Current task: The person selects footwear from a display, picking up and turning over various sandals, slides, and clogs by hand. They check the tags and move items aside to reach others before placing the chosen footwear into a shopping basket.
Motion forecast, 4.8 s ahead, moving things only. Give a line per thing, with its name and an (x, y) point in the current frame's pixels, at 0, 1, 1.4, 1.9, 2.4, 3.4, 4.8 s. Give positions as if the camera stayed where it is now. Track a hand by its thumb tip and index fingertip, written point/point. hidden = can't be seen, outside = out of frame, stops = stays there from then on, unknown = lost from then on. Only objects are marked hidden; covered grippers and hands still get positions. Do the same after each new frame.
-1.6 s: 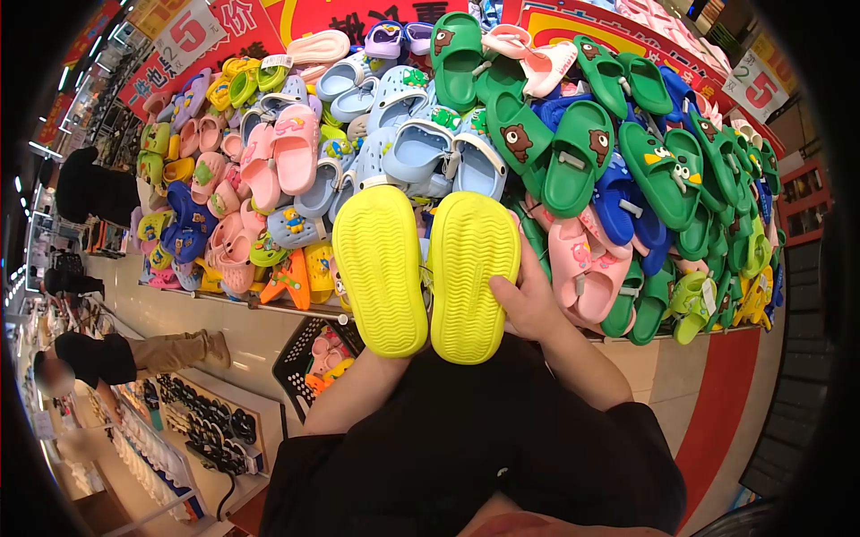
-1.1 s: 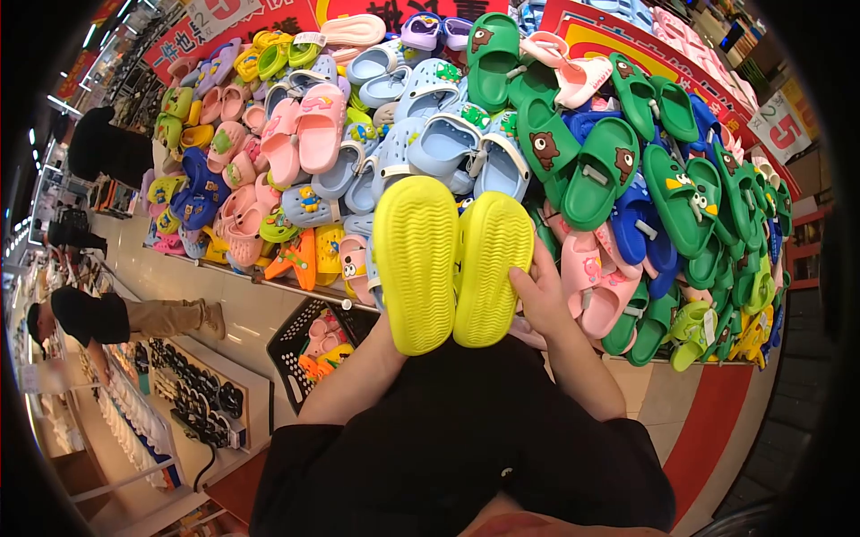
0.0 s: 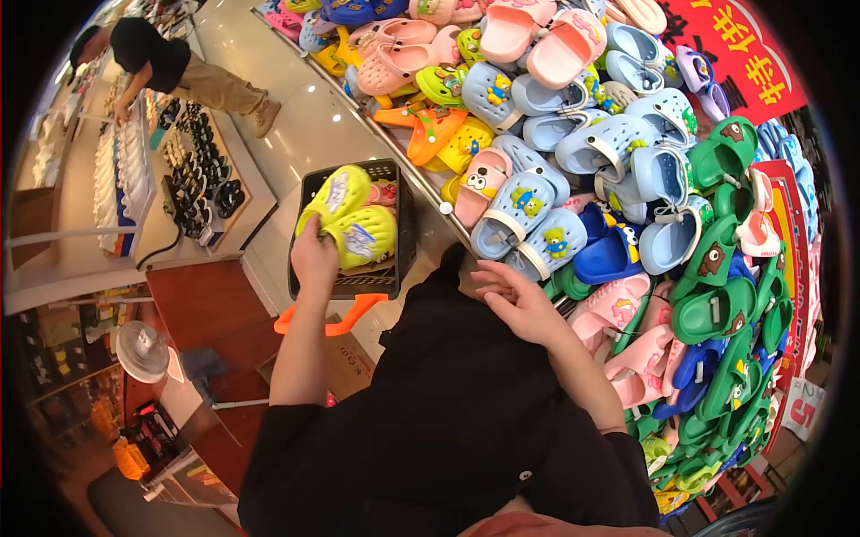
pair of lime-yellow cartoon clogs: (347, 219) (364, 245) stops
pair of purple bear clogs: (701, 81) (701, 81) (700, 82) (705, 36) (618, 254) (600, 308) (553, 277)
left hand: (329, 237)/(322, 218) (645, 136)/(645, 131) (698, 69)/(684, 56) (687, 39)/(689, 35) (622, 263)/(641, 186) (615, 304)/(639, 265) (628, 314)/(645, 320)
right hand: (490, 301)/(483, 262) (585, 295)/(588, 272) (627, 310)/(630, 288) (638, 305)/(640, 284) (690, 336)/(692, 291) (671, 411)/(686, 350) (656, 382)/(674, 349)

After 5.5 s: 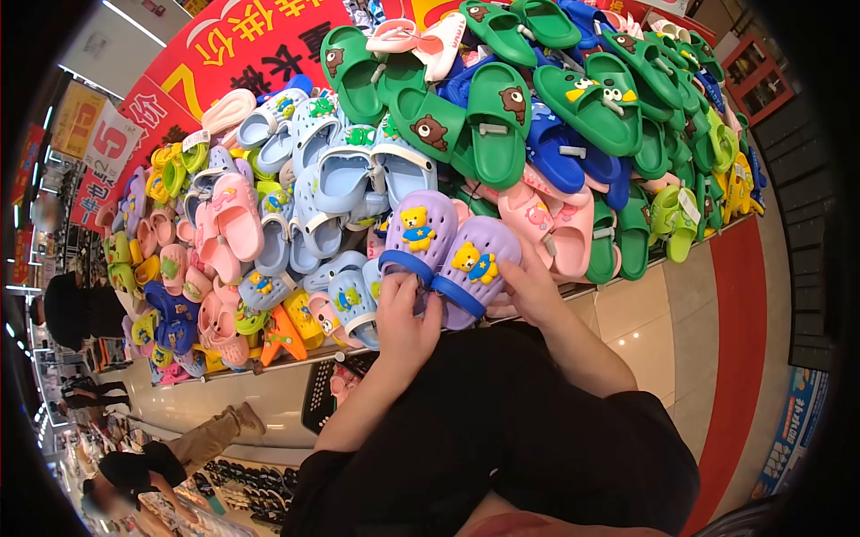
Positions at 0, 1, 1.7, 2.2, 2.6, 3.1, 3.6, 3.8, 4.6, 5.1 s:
pair of lime-yellow cartoon clogs: hidden (381, 408) (381, 408) (381, 408) (381, 408) (381, 408) (381, 408) (381, 408) (593, 357) (578, 352)
pair of purple bear clogs: (447, 255) (428, 377) (340, 394) (551, 343) stops
black shopping basket with orange handles: (333, 392) (333, 392) (333, 392) (401, 427) (510, 422) (567, 396) (590, 365) (594, 364) (609, 342) (609, 342)
left hand: (433, 295)/(423, 277) (396, 397)/(398, 397) (348, 424)/(345, 427) (426, 460)/(417, 460) (465, 430)/(460, 430) (542, 394)/(539, 399) (616, 354)/(610, 372) (631, 353)/(625, 369) (622, 362)/(610, 371) (586, 351)/(586, 348)
right hand: (506, 257)/(494, 225) (472, 313)/(449, 310) (473, 381)/(459, 372) (531, 390)/(518, 379) (637, 366)/(626, 356) (682, 323)/(672, 313) (691, 275)/(679, 268) (695, 270)/(682, 266) (709, 278)/(698, 280) (702, 277)/(691, 276)

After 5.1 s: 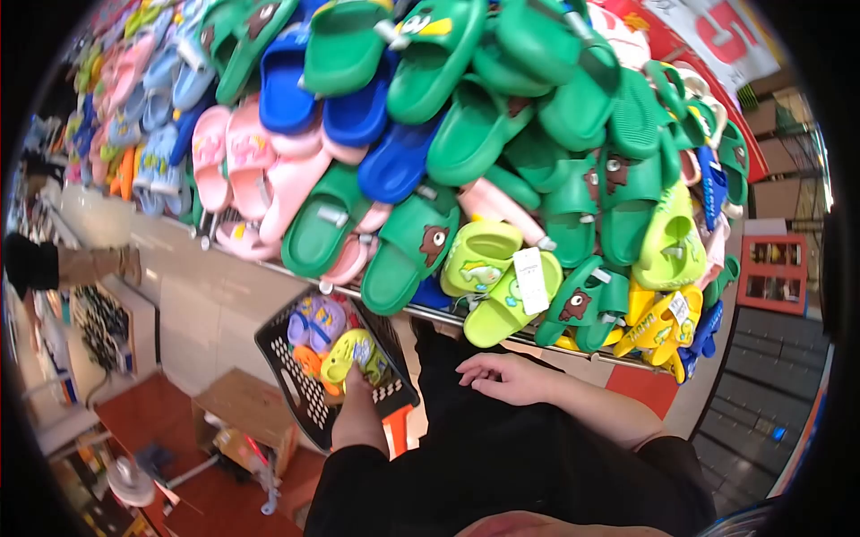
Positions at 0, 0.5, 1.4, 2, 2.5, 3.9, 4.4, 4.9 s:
pair of lime-yellow cartoon clogs: (353, 357) (309, 373) (619, 289) (663, 36) (642, 48) stops
pair of purple bear clogs: (317, 324) (317, 324) (317, 324) (317, 324) (317, 324) (327, 318) (329, 310) (476, 359)
left hand: (355, 360)/(362, 359) (309, 417)/(313, 387) (640, 364)/(651, 328) (707, 88)/(690, 56) (647, 303)/(658, 289) (354, 330)/(345, 325) (337, 317)/(331, 313) (518, 416)/(522, 408)
right hand: (478, 385)/(462, 370) (503, 405)/(481, 374) (671, 332)/(659, 302) (657, 364)/(646, 344) (644, 352)/(634, 339) (468, 402)/(457, 389) (481, 397)/(468, 385) (536, 417)/(514, 339)

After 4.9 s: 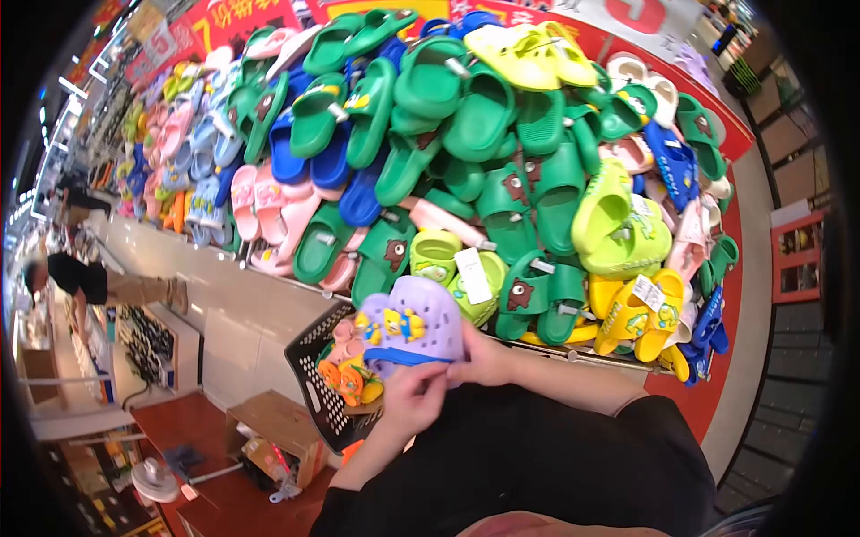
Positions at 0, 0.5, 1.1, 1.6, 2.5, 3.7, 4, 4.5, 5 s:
pair of purple bear clogs: (410, 329) (584, 280) (646, 160) (639, 153) stops
pair of orange clogs: (343, 380) (343, 380) (343, 380) (343, 380) (335, 377) (566, 313) (628, 329) (703, 239) (692, 216)
left hand: (441, 375)/(439, 365) (540, 302)/(528, 253) (646, 167)/(615, 134) (468, 332)/(469, 324) (357, 385)/(352, 385) (505, 341)/(505, 317) (605, 334)/(594, 275) (690, 252)/(701, 209) (670, 241)/(676, 204)
right hand: (450, 373)/(438, 312) (652, 304)/(626, 273) (701, 194)/(687, 183) (601, 288)/(616, 260) (444, 391)/(432, 384) (577, 370)/(575, 324) (643, 373)/(634, 330) (719, 271)/(709, 259) (692, 243)/(713, 250)

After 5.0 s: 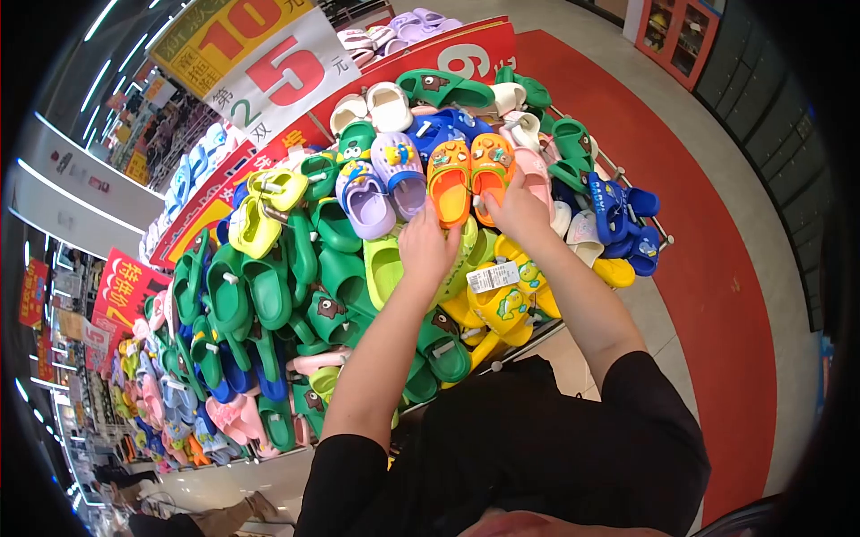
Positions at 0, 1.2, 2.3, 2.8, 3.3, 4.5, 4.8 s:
pair of yellow clogs with green straps: (400, 472) (400, 472) (393, 478) (289, 489) (354, 390) (522, 352) (587, 270)
left hand: (457, 228)/(432, 198) (420, 472)/(418, 470) (392, 479)/(394, 478) (299, 507)/(292, 500) (336, 440)/(336, 410) (485, 381)/(490, 358) (571, 292)/(562, 265)
right hand: (491, 197)/(525, 171) (415, 433)/(402, 433) (412, 449)/(403, 445) (382, 458)/(368, 450) (394, 399)/(375, 365) (565, 356)/(552, 339) (635, 266)/(617, 253)

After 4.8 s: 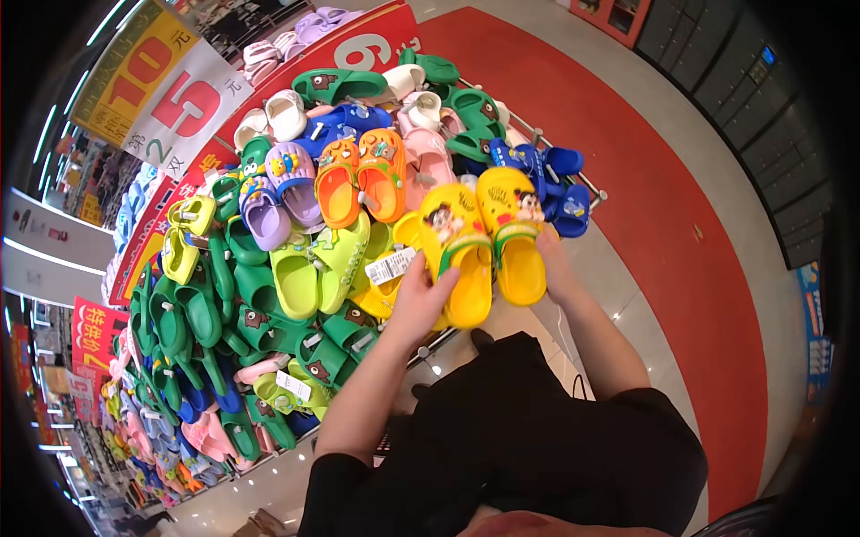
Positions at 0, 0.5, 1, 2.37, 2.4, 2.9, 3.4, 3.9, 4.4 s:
pair of yellow clogs with green straps: (484, 244) (441, 162) (402, 119) stops
pair of pink clogs with red bows: (346, 456) (346, 456) (346, 456) (346, 456) (346, 456) (346, 456) (350, 455) (327, 492) (297, 441)
left hand: (457, 272)/(449, 244) (433, 164)/(403, 152) (388, 122)/(366, 122) (396, 452)/(391, 450) (393, 456)/(389, 454) (360, 465)/(360, 467) (366, 442)/(369, 442) (328, 495)/(328, 494) (308, 458)/(292, 454)
right hand: (537, 232)/(519, 220) (481, 148)/(472, 155) (442, 89)/(436, 100) (390, 406)/(374, 410) (388, 408)/(372, 413) (362, 448)/(354, 447) (367, 447)/(359, 442) (346, 458)/(337, 455) (324, 456)/(303, 440)

